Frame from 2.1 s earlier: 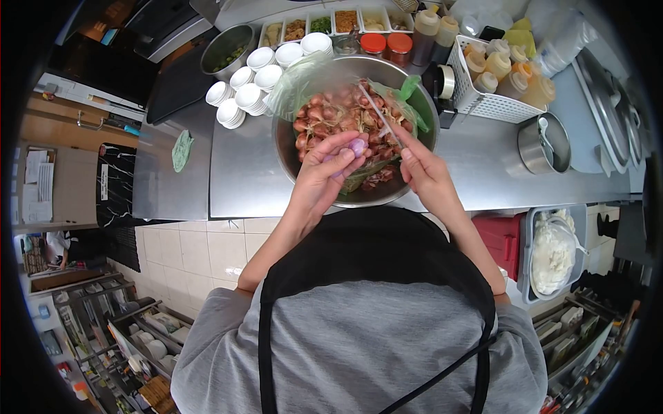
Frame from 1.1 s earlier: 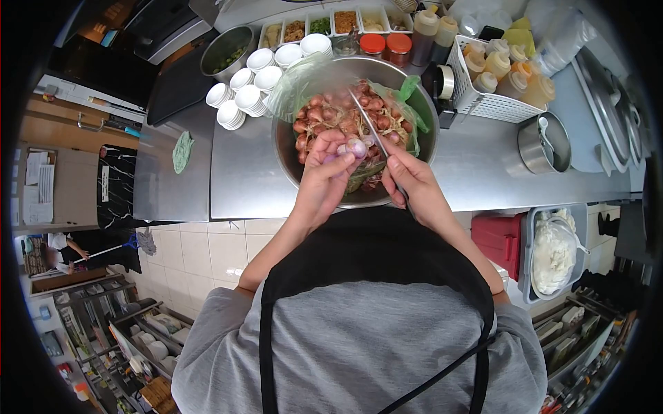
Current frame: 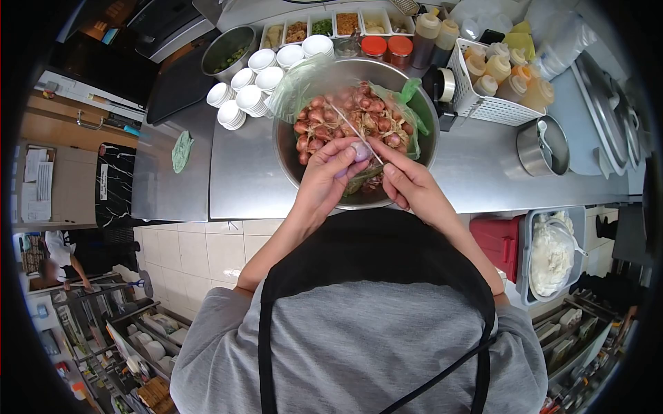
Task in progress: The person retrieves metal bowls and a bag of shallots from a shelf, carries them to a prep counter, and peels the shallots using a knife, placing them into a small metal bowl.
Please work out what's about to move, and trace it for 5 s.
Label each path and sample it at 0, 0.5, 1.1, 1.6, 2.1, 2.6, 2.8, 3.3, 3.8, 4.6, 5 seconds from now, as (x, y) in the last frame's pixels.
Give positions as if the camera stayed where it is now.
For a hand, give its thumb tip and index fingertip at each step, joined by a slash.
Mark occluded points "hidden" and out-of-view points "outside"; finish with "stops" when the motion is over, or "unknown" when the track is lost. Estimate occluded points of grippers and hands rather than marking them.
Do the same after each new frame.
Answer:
small kitchen knife: (364, 141) (367, 142) (363, 143) (371, 141) (373, 139) (363, 144) (371, 136) (363, 143) (382, 139) (352, 108) hidden
handful of peeled shallots: (354, 156) (352, 155) (353, 155) (351, 154) (350, 156) (351, 154) (352, 154) (352, 157) (330, 156) (270, 297) (250, 323)
left hand: (348, 148)/(357, 140) (347, 147)/(356, 136) (347, 146)/(357, 136) (346, 146)/(356, 136) (343, 145)/(353, 137) (343, 145)/(351, 135) (345, 146)/(354, 136) (348, 148)/(355, 138) (326, 143)/(336, 134) (256, 291)/(258, 280) (238, 324)/(239, 314)
right hand: (385, 173)/(373, 141) (389, 170)/(372, 146) (388, 170)/(372, 146) (392, 167)/(377, 143) (393, 169)/(377, 141) (388, 173)/(372, 144) (391, 164)/(378, 138) (387, 172)/(373, 144) (404, 167)/(392, 142) (373, 110)/(354, 101) (265, 194)/(259, 186)

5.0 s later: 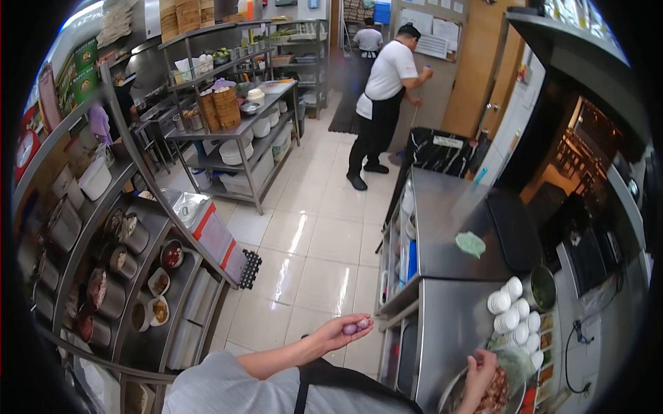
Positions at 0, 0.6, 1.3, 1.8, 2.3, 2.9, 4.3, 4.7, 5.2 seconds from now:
handful of peeled shallots: (356, 326) (296, 211) (274, 146) (294, 93) (284, 95) (300, 69) (290, 91) (298, 91) (298, 85)
left hand: (358, 315)/(367, 317) (296, 200)/(303, 201) (274, 133)/(277, 134) (292, 90)/(295, 91) (285, 85)/(287, 85) (299, 67)/(301, 68) (284, 73)/(284, 74) (288, 75)/(288, 77) (289, 69)/(288, 70)
right hand: (470, 360)/(477, 357) (374, 299)/(379, 301) (339, 151)/(342, 152) (369, 175)/(374, 177) (328, 113)/(329, 114) (343, 111)/(346, 112) (282, 76)/(280, 74) (283, 79)/(283, 79) (283, 72)/(282, 72)

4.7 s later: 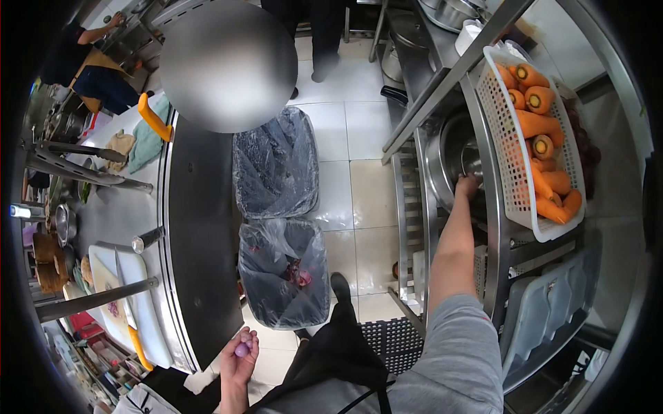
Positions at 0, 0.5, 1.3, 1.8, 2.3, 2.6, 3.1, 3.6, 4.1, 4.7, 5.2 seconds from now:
handful of peeled shallots: (243, 346) (234, 377) (98, 387) stops
small metal bowl: (471, 160) (451, 155) outside (143, 413) (89, 370) (82, 365) (85, 351) (75, 348) (67, 327) (71, 344) (68, 343)
left hand: (237, 336)/(245, 330) (223, 367)/(231, 357) outside outside outside (128, 408)/(130, 406) (99, 367)/(102, 368) (105, 341)/(108, 342) (71, 328)/(74, 326) (75, 354)/(76, 352) (71, 353)/(71, 351)
right hand: (464, 176)/(470, 171) (451, 197)/(451, 188) outside outside (101, 382)/(96, 378) (94, 377)/(89, 374) (93, 364)/(88, 359) (79, 355)/(75, 350) (70, 336)/(68, 331) (67, 343)/(65, 342) (61, 307)/(59, 305)

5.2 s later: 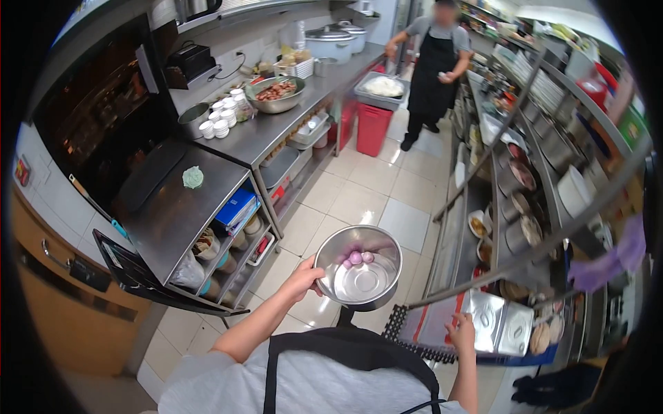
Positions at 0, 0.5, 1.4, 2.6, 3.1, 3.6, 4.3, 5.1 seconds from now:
small metal bowl: (358, 266) (285, 151) (248, 115) stops
large metal bowl with bag of shallots: (276, 94) (276, 94) (276, 94) (276, 94) (277, 90) (274, 86) (276, 78) (276, 78)
left hand: (324, 274)/(330, 262) (267, 163)/(267, 158) (243, 120)/(237, 124) (277, 81)/(277, 79) (285, 88)/(284, 87) (277, 90)/(276, 88) (274, 87)/(268, 87) (278, 83)/(274, 85)
right hand: (447, 323)/(455, 313) (367, 143)/(366, 134) (316, 77)/(316, 74) (285, 76)/(280, 76) stops

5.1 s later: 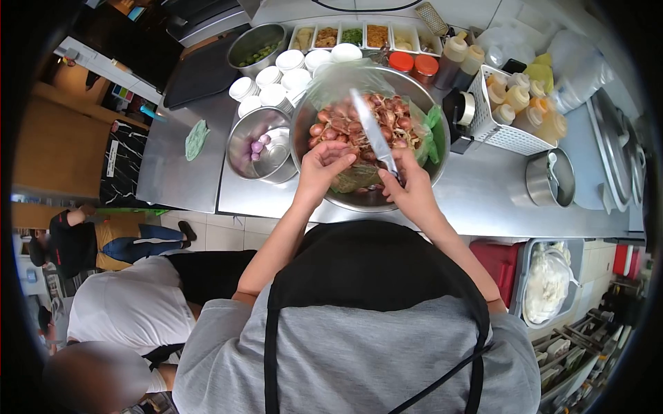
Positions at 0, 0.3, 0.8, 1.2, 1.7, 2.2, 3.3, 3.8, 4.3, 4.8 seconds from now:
small kitchen knife: (379, 145) (372, 161) (381, 138) (375, 146) (364, 160) (367, 165) (391, 161) (368, 175) (374, 172) (383, 163)
single shallot: (334, 155) (335, 147) (351, 150) (345, 145) (355, 165) (360, 176) (359, 166) (358, 174) (362, 172) (363, 173)
left hand: (353, 158)/(349, 148) (351, 148)/(346, 140) (342, 147)/(346, 137) (337, 146)/(342, 134) (351, 163)/(358, 151) (359, 173)/(362, 159) (353, 165)/(357, 149) (357, 174)/(362, 157) stops
right hand: (385, 176)/(384, 159) (391, 190)/(387, 165) (388, 165)/(385, 146) (389, 174)/(384, 150) (381, 189)/(376, 159) (377, 191)/(375, 168) (403, 187)/(397, 171) (383, 196)/(377, 161) (389, 191)/(377, 165) (397, 187)/(386, 165)

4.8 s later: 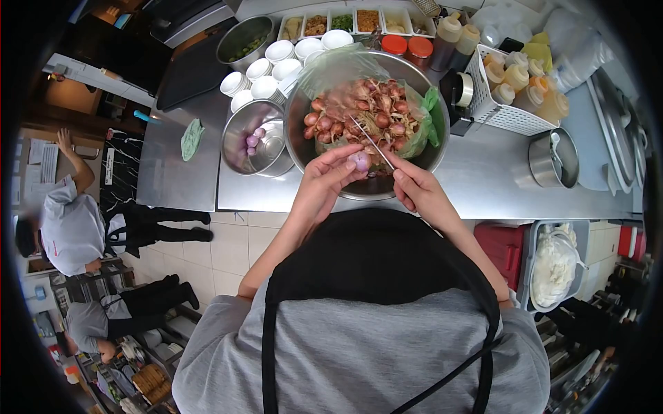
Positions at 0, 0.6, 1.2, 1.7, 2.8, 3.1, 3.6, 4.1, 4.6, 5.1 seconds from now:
small kitchen knife: (379, 150) (384, 153) (363, 154) (367, 152) (371, 147) (362, 153) (363, 152) (374, 151) (377, 147) (370, 151)
right hand: (396, 173)/(384, 152) (400, 178)/(391, 153) (384, 177)/(372, 150) (388, 181)/(373, 153) (389, 180)/(377, 150) (383, 179)/(371, 149) (384, 181)/(371, 151) (390, 175)/(377, 152) (392, 172)/(381, 147) (387, 179)/(376, 152)

